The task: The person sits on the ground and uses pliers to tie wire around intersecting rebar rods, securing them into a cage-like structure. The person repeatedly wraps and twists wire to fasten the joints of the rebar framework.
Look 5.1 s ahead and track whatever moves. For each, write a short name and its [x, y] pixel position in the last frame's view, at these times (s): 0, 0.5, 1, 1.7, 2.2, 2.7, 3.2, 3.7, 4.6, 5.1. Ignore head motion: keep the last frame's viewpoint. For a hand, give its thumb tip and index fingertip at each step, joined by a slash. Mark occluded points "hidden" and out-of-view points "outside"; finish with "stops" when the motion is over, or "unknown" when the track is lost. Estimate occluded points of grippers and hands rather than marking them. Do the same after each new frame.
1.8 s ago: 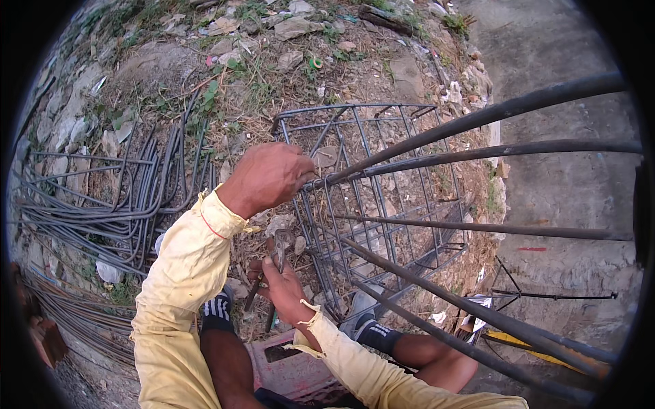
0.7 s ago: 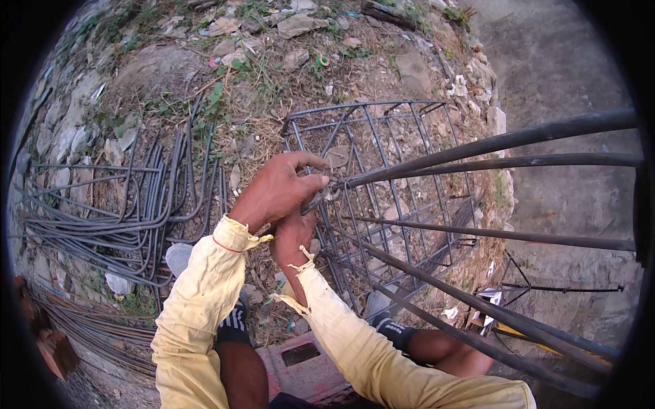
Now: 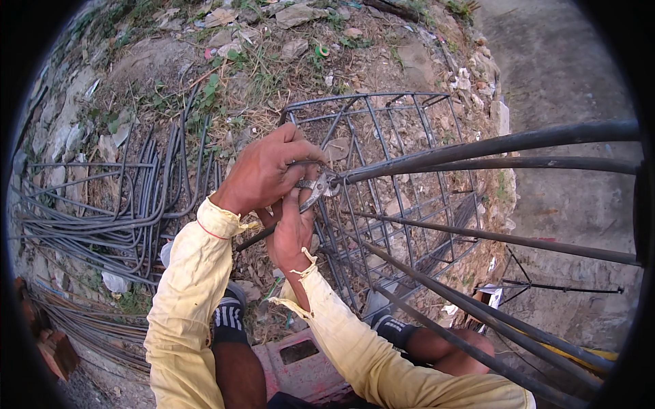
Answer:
long-handled steel pliers: [307, 202] [307, 200] [305, 200] [295, 223] [281, 232] [275, 243] [284, 256] [305, 248] [310, 203] [311, 199]
left hand: [305, 170]/[317, 160] [298, 178]/[320, 164] [297, 178]/[322, 163] [291, 198]/[320, 179] [310, 200]/[304, 182] [318, 188]/[303, 179] [338, 193]/[319, 192] [324, 182]/[327, 173] [312, 176]/[319, 169] [311, 171]/[316, 167]
right hand: [296, 186]/[297, 170] [297, 183]/[288, 169] [306, 180]/[279, 168] [309, 191]/[277, 212] [311, 192]/[280, 178] [300, 194]/[281, 194] [269, 238]/[262, 232] [295, 262]/[286, 239] [304, 187]/[296, 174] [309, 182]/[311, 177]

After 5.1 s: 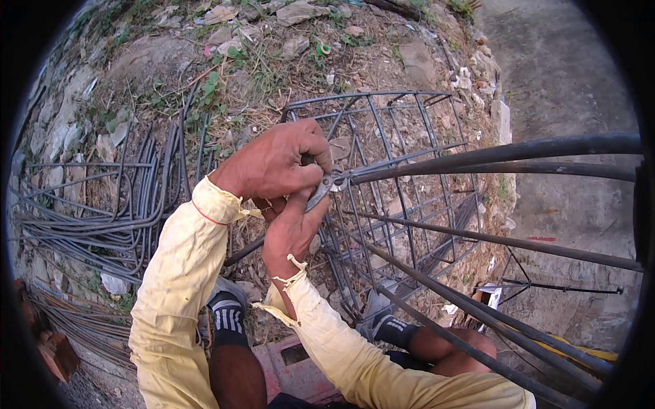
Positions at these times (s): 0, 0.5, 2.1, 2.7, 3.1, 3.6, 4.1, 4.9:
long-handled steel pliers: [314, 199] [314, 199] [288, 189] [286, 200] [298, 206] [283, 195] [290, 205] [291, 207]
left hand: [315, 172]/[321, 167] [314, 174]/[319, 167] [221, 190]/[216, 187] [228, 230]/[221, 212] [245, 260]/[234, 231] [222, 211]/[211, 199] [229, 267]/[235, 242] [227, 264]/[230, 248]
right hand: [313, 183]/[314, 177] [310, 186]/[315, 181] [254, 182]/[243, 170] [276, 195]/[259, 184] [286, 188]/[260, 206] [259, 195]/[252, 185] [273, 191]/[246, 214] [274, 194]/[252, 211]

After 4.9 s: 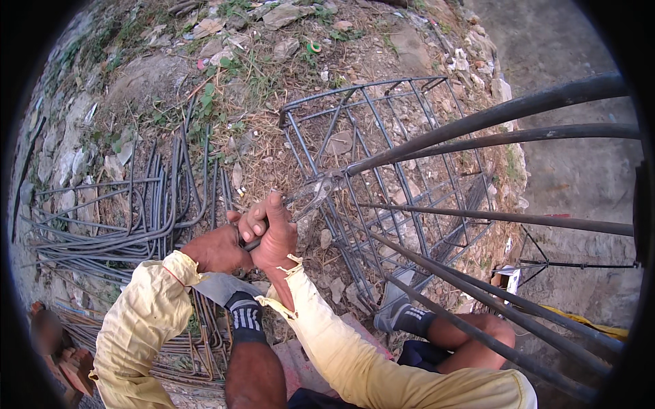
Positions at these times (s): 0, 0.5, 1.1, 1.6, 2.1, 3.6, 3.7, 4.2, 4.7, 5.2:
long-handled steel pliers: [297, 204] [301, 204] [297, 231] [315, 293] [328, 333] hidden hidden hidden hidden hidden
rectangular rebar stirrup: hidden hidden hidden hidden hidden hidden hidden hidden [435, 340] [488, 355]
left hand: [240, 264]/[243, 249] [254, 258]/[240, 244] [274, 291]/[260, 272] [235, 313]/[227, 307] [238, 336]/[233, 330] [501, 218]/[510, 175] [504, 227]/[523, 184] [492, 221]/[523, 162] [460, 205]/[495, 129] unknown
right hand: [277, 192]/[259, 211] [284, 194]/[261, 214] [313, 217]/[281, 219] [318, 317]/[326, 303] [347, 343]/[348, 325] [424, 338]/[427, 334] [423, 333]/[425, 328] [424, 336]/[426, 332] [444, 339]/[441, 339] [509, 352]/[507, 352]

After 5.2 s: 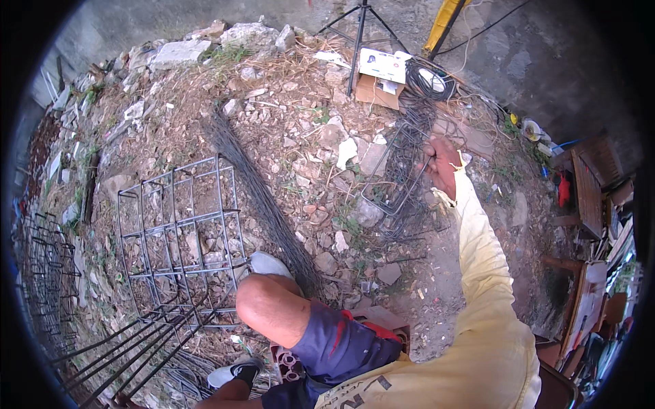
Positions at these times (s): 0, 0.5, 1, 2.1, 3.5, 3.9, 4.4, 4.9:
rectangular rebar stirrup: [407, 184] [185, 360] [167, 355] hidden hidden hidden hidden hidden
left hand: [114, 402]/[105, 408] [219, 399]/[224, 371] [194, 397]/[200, 383] unknown
right hand: [430, 138]/[428, 141] [145, 307]/[150, 310] [175, 346]/[182, 319] unknown

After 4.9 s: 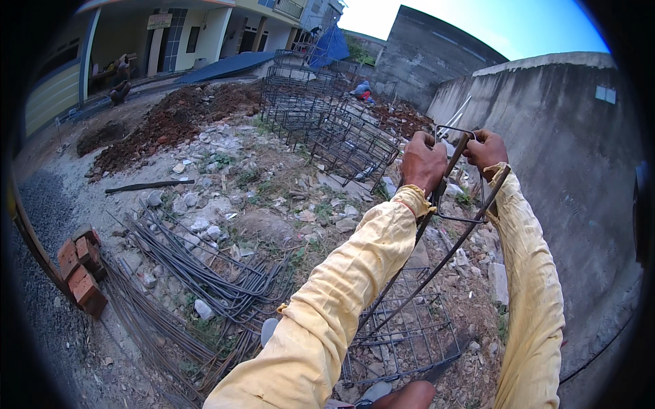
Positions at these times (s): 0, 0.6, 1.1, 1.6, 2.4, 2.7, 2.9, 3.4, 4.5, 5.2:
rectangular rebar stirrup: [457, 176] [455, 177] [455, 178] [454, 184] [438, 181] [438, 186] [431, 202] [411, 238] [406, 250] [403, 246]
left hand: [438, 145]/[429, 144] [440, 146]/[428, 144] [437, 147]/[423, 147] [435, 157]/[420, 151] [419, 157]/[414, 145] [417, 162]/[412, 146] [415, 179]/[411, 161] [400, 219]/[393, 202] [399, 271]/[397, 271] [397, 253]/[395, 266]
right hand: [468, 141]/[466, 139] [469, 133]/[466, 135] [468, 134]/[464, 138] [466, 146]/[461, 150] [454, 167]/[448, 168] [451, 170]/[445, 171] [450, 185]/[442, 186] [427, 229]/[421, 230] [433, 220]/[425, 214] [422, 216]/[429, 211]

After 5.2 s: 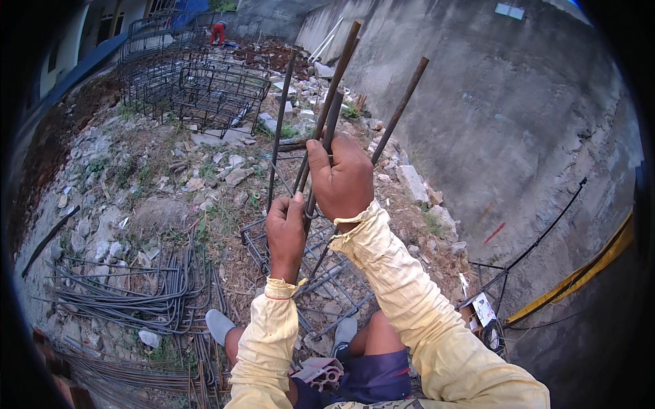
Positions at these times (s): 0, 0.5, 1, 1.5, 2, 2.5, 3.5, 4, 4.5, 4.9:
rectangular rebar stirrup: [302, 184] [303, 181] [300, 180] [300, 182] [304, 186] [304, 187] [310, 193] stops
left hand: [299, 194]/[302, 210] [301, 197]/[314, 203] [304, 196]/[313, 213] [308, 210]/[309, 220] [295, 220]/[298, 222] [283, 199]/[302, 199] [294, 207]/[307, 213] [299, 210]/[308, 209] [291, 206]/[305, 208] [285, 202]/[293, 200]
right hand: [315, 143]/[323, 134] [323, 126]/[315, 134] [332, 127]/[312, 132] [337, 114]/[316, 129] [337, 117]/[316, 134] [332, 119]/[309, 134] [333, 225]/[334, 215] [323, 234]/[329, 227] [360, 226]/[363, 222] [332, 182]/[324, 184]

